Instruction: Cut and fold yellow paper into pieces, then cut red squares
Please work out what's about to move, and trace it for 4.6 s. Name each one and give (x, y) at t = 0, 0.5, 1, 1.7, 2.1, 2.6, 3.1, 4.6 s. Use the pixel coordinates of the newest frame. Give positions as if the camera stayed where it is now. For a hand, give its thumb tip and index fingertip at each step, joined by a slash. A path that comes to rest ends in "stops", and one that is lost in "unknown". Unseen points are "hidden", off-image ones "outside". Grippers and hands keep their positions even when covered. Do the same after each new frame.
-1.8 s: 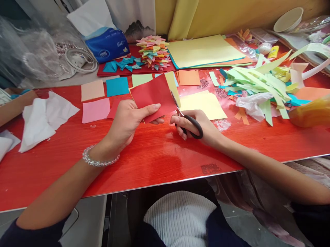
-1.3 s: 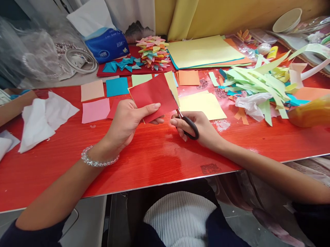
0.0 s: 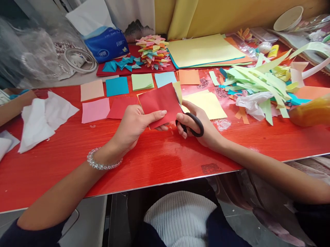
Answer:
black-handled scissors: (188, 119) (189, 118) (189, 118) (189, 115) (192, 108) (167, 136) (167, 140) (167, 140)
red paper square: (160, 104) (162, 106) (163, 108) (168, 113) (153, 98) (138, 86) (121, 79) (123, 82)
thin yellow paper offcuts: hidden hidden hidden hidden (164, 78) (164, 78) (164, 78) (157, 76)
left hand: (169, 112)/(163, 125) (172, 113)/(165, 124) (172, 115)/(168, 125) (176, 117)/(174, 130) (160, 105)/(156, 116) (145, 95)/(138, 107) (130, 85)/(129, 90) (132, 89)/(130, 92)
right hand: (176, 113)/(173, 102) (178, 111)/(178, 96) (175, 112)/(176, 99) (177, 109)/(178, 97) (179, 107)/(189, 97) (173, 154)/(159, 129) (163, 83)/(160, 75) (156, 81)/(162, 85)

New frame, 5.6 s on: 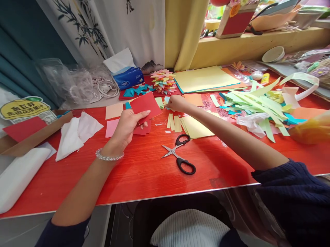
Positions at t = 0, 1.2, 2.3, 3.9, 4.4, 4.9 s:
red paper square: (146, 107) (145, 107) (146, 108) (157, 116) (173, 120) (185, 114)
stack of small yellow paper squares: hidden hidden hidden hidden (164, 110) (164, 119)
thin yellow paper offcuts: (167, 102) (172, 106) (171, 120) hidden hidden hidden
left hand: (153, 112)/(149, 114) (152, 114)/(146, 119) (151, 113)/(148, 118) (163, 121)/(153, 129) (178, 129)/(172, 133) (164, 118)/(159, 124)
right hand: (165, 106)/(170, 108) (169, 105)/(175, 109) (174, 125)/(168, 119) unknown

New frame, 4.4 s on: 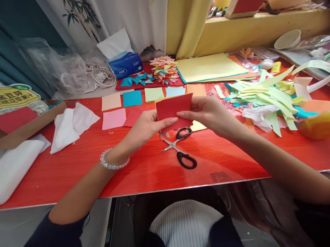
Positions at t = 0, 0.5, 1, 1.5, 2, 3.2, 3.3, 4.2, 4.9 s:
red paper square: (174, 110) (187, 105) (208, 87) (200, 102) (189, 105) (226, 101) (223, 104) (193, 133) (211, 135)
stack of small yellow paper squares: (164, 99) (165, 110) (163, 110) (179, 107) (173, 110) (172, 108) (172, 108) (174, 117) (161, 112)
left hand: (180, 121)/(173, 125) (164, 109)/(159, 115) (156, 108)/(155, 110) (171, 109)/(168, 110) (171, 109)/(164, 118) (165, 112)/(164, 113) (165, 111)/(163, 114) (166, 119)/(170, 102) (154, 113)/(159, 103)
right hand: (176, 114)/(170, 110) (192, 104)/(186, 102) (210, 90)/(209, 87) (193, 102)/(192, 102) (195, 102)/(193, 104) (218, 91)/(216, 96) unknown

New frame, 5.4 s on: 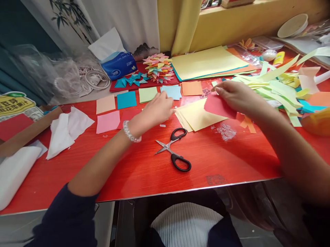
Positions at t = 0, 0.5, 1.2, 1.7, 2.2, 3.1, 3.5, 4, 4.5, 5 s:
red paper square: (221, 106) (204, 114) (200, 115) (202, 92) (190, 102) (192, 104) (187, 103) (194, 101) (195, 97) (192, 97)
stack of yellow paper rectangles: (199, 115) (199, 115) (206, 111) (224, 83) (207, 92) (211, 91) (211, 95) (213, 99) (220, 94) (217, 94)
left hand: (172, 108)/(171, 106) (170, 99)/(177, 104) (191, 119)/(184, 111) (191, 95)/(200, 84) (183, 101)/(186, 74) (185, 99)/(183, 94) (180, 91)/(181, 91) (180, 94)/(178, 92) (184, 97)/(182, 97) (182, 102)/(179, 101)
right hand: (215, 89)/(210, 94) (206, 105)/(206, 95) (208, 120)/(215, 102) (219, 85)/(217, 74) (209, 97)/(206, 81) (212, 98)/(208, 88) (211, 100)/(207, 89) (216, 103)/(224, 97) (219, 100)/(231, 94) (215, 101)/(208, 90)

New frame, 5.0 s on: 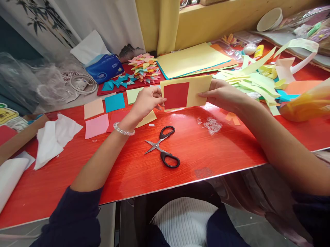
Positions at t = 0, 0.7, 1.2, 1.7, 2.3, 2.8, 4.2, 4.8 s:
red paper square: (176, 95) (173, 103) (174, 102) (174, 102) (176, 102) (177, 99) (178, 93) (177, 93)
left hand: (168, 101)/(164, 100) (166, 107)/(163, 108) (166, 107)/(162, 108) (168, 110)/(165, 104) (172, 109)/(163, 110) (172, 106)/(166, 106) (174, 100)/(175, 93) (173, 101)/(175, 96)
right hand: (198, 97)/(190, 87) (195, 102)/(191, 99) (196, 101)/(190, 95) (196, 103)/(188, 97) (198, 101)/(191, 94) (200, 99)/(192, 93) (201, 96)/(193, 89) (201, 96)/(194, 90)

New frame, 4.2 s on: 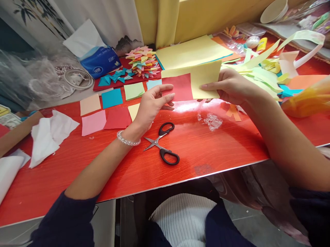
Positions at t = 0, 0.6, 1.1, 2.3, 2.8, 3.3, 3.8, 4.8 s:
red paper square: (178, 88) (177, 87) (178, 87) (176, 93) (168, 86) (167, 105) (167, 104) (165, 101)
stack of yellow paper rectangles: (191, 81) (192, 82) (192, 81) (191, 85) (188, 74) (181, 96) (181, 96) (177, 90)
left hand: (174, 95)/(174, 88) (173, 95)/(174, 91) (174, 96)/(175, 93) (176, 102)/(175, 99) (169, 98)/(165, 101) (164, 110)/(167, 106) (167, 112)/(165, 113) (167, 113)/(157, 117)
right hand: (202, 91)/(193, 84) (202, 91)/(195, 85) (203, 89)/(196, 82) (201, 93)/(192, 84) (200, 86)/(193, 78) (190, 99)/(186, 97) (189, 100)/(184, 95) (191, 99)/(189, 99)

